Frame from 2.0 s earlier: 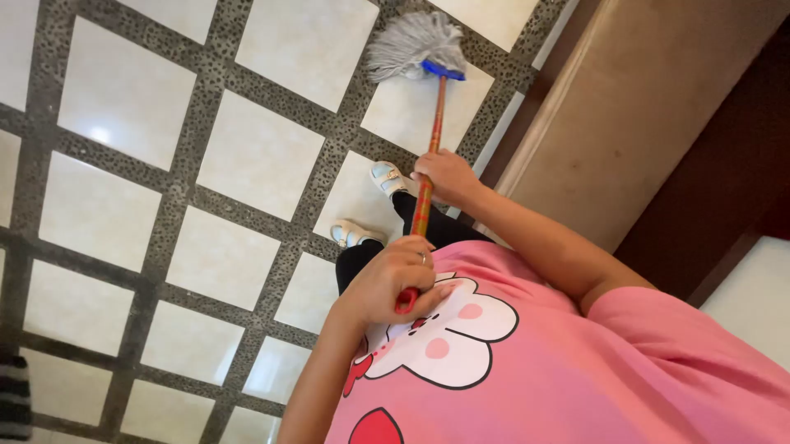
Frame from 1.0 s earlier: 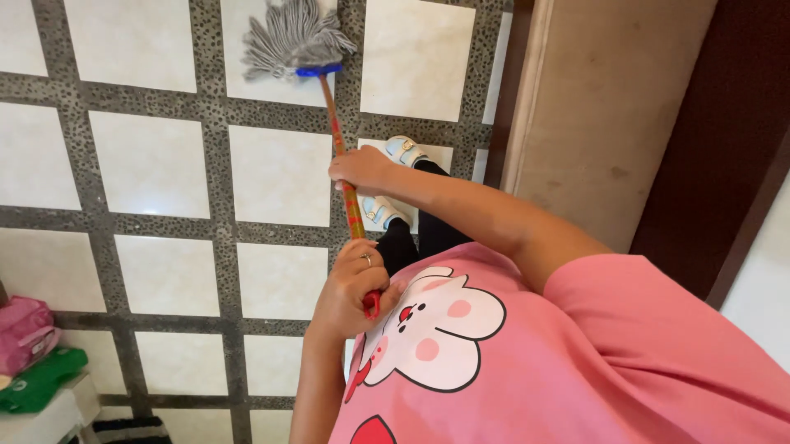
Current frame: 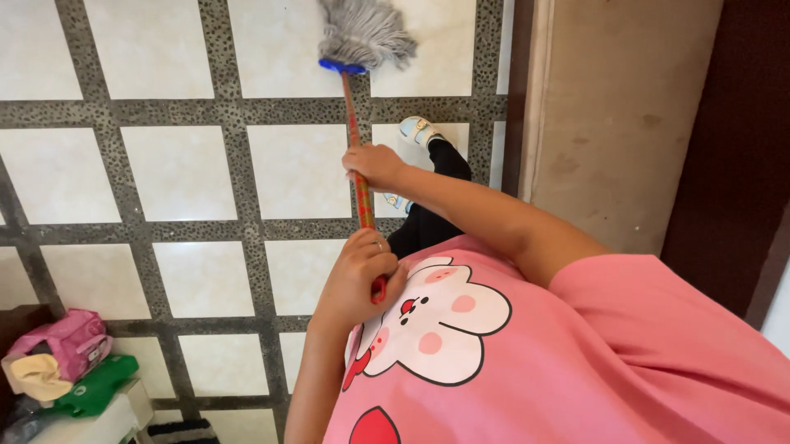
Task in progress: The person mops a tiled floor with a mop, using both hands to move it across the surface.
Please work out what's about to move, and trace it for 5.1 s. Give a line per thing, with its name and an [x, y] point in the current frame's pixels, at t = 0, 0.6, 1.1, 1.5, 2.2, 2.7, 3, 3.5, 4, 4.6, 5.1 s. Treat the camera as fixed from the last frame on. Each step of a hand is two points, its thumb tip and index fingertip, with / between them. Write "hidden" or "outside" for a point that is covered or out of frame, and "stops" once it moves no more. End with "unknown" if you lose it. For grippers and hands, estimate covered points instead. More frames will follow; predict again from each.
string mop with red-orange handle: [353, 130] [437, 125] [400, 155] [390, 194] [491, 205] [397, 250] [434, 250] [517, 244] [470, 266] [369, 314] [463, 301]
left hand: [407, 269]/[387, 279] [438, 266]/[409, 268] [419, 297]/[392, 309] [461, 342]/[434, 344] [524, 346]/[492, 351] [506, 370]/[485, 382] [528, 391]/[501, 396] [553, 388]/[520, 385] [517, 413]/[490, 424] outside [470, 442]/[443, 442]
right hand: [348, 172]/[353, 168] [422, 164]/[424, 160] [374, 189]/[381, 185] [374, 229]/[381, 224] [459, 218]/[468, 215] [392, 270]/[398, 263] [420, 267]/[426, 262] [486, 262]/[495, 250] [445, 274]/[449, 270] [370, 321]/[372, 316] [446, 294]/[451, 292]

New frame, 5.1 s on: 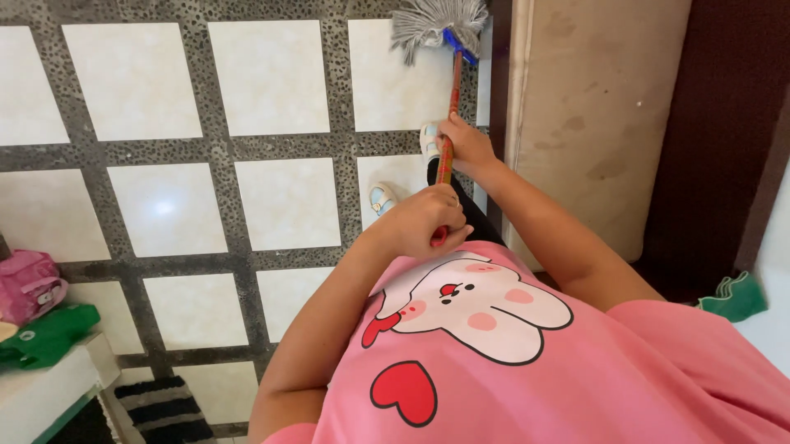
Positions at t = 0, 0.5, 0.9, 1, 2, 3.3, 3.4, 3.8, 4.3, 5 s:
string mop with red-orange handle: [454, 101] [339, 151] [348, 161] [374, 153] [337, 201] [356, 260] [362, 265] [450, 238] [420, 270] [407, 289]
left hand: [469, 234]/[437, 237] [399, 287]/[379, 298] [410, 312]/[378, 312] [423, 312]/[390, 307] [415, 329]/[395, 340] [462, 358]/[441, 375] [463, 368]/[442, 381] [514, 375]/[488, 376] [507, 386]/[483, 403] [481, 438]/[449, 429]
right hand: [435, 141]/[441, 136] [337, 188]/[343, 183] [353, 202]/[353, 196] [374, 191]/[378, 187] [343, 232]/[346, 226] [365, 275]/[367, 270] [368, 279]/[373, 274] [443, 246]/[443, 242] [413, 273]/[414, 268] [416, 291]/[414, 285]

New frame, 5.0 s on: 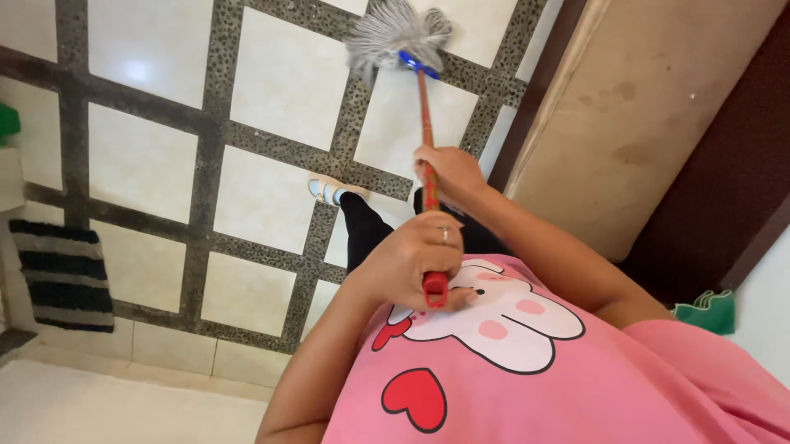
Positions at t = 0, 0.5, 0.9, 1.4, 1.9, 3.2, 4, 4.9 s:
string mop with red-orange handle: [427, 131] [308, 140] [180, 141] [283, 167] [118, 180] outside outside outside
left hand: [472, 297]/[437, 276] [363, 294]/[331, 292] [270, 275]/[238, 274] [262, 291]/[244, 285] [151, 311]/[129, 319] outside outside outside
right hand: [419, 170]/[419, 163] [332, 170]/[338, 165] [234, 177]/[235, 168] [320, 188]/[330, 182] [189, 180]/[199, 191] [84, 209]/[81, 203] [4, 260]/[1, 252] outside

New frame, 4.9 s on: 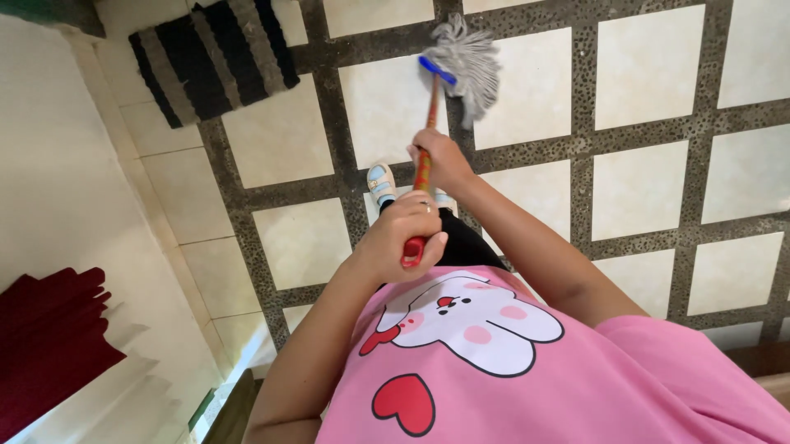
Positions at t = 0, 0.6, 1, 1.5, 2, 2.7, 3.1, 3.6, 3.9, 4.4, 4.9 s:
string mop with red-orange handle: [432, 118] [371, 105] [449, 85] [319, 126] [419, 128] [304, 159] [355, 181] [431, 208] [345, 250] [340, 273] [239, 293]
left hand: [441, 239]/[425, 244] [377, 255]/[358, 250] [426, 194]/[412, 195] [344, 258]/[328, 259] [379, 240]/[362, 235] [322, 283]/[308, 289] [350, 331]/[325, 328] [424, 320]/[410, 322] [387, 376]/[372, 381] [378, 412]/[355, 408] [252, 433]/[235, 438]
right hand: [409, 149]/[416, 149] [363, 158]/[368, 152] [429, 120]/[438, 122] [317, 177]/[324, 173] [403, 162]/[412, 162] [311, 193]/[321, 192] [352, 215]/[356, 210] [420, 221]/[429, 218] [349, 261]/[357, 255] [357, 281]/[360, 275] [281, 289]/[287, 284]

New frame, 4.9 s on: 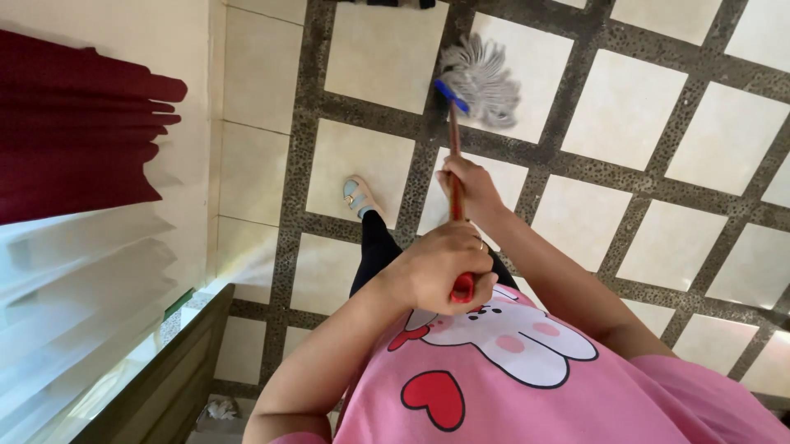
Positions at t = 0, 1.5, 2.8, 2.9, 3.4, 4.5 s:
string mop with red-orange handle: [454, 143] [192, 103] [188, 125] [178, 139] [167, 220] [211, 191]
left hand: [492, 280]/[465, 280] [244, 230]/[221, 233] [233, 235]/[221, 245] [208, 253]/[199, 261] [194, 323]/[176, 333] [200, 344]/[184, 340]
right hand: [438, 175]/[447, 172] [229, 148]/[237, 143] [235, 158]/[242, 155] [231, 175]/[239, 172] [223, 261]/[234, 248] [240, 242]/[256, 238]

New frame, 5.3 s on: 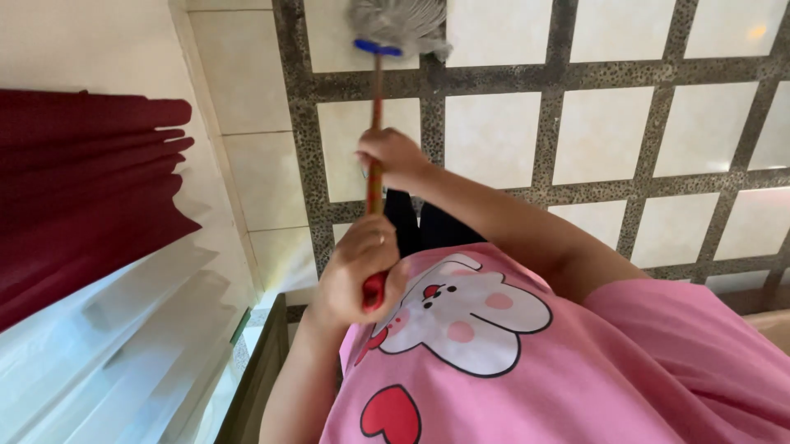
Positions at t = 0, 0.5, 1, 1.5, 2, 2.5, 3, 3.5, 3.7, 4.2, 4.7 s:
string mop with red-orange handle: [377, 113] [407, 140] [554, 142] [453, 202] [588, 213] [548, 231] [487, 249] [497, 271] [430, 293] [403, 313] [439, 324]
left hand: [403, 262]/[387, 269] [452, 311]/[430, 309] [561, 266]/[549, 267] [525, 338]/[513, 343] [579, 341]/[567, 338] [570, 364]/[560, 369] [554, 403]/[543, 405] [530, 406]/[519, 410] [486, 433]/[476, 438] outside outside
right hand: [358, 158]/[366, 162] [379, 197]/[381, 196] [505, 159]/[514, 163] [407, 231]/[412, 230] [529, 221]/[534, 222] [490, 237]/[498, 239] [445, 270]/[452, 268] [464, 270]/[474, 271] [406, 294]/[416, 291] [389, 318]/[398, 312] [430, 314]/[439, 313]

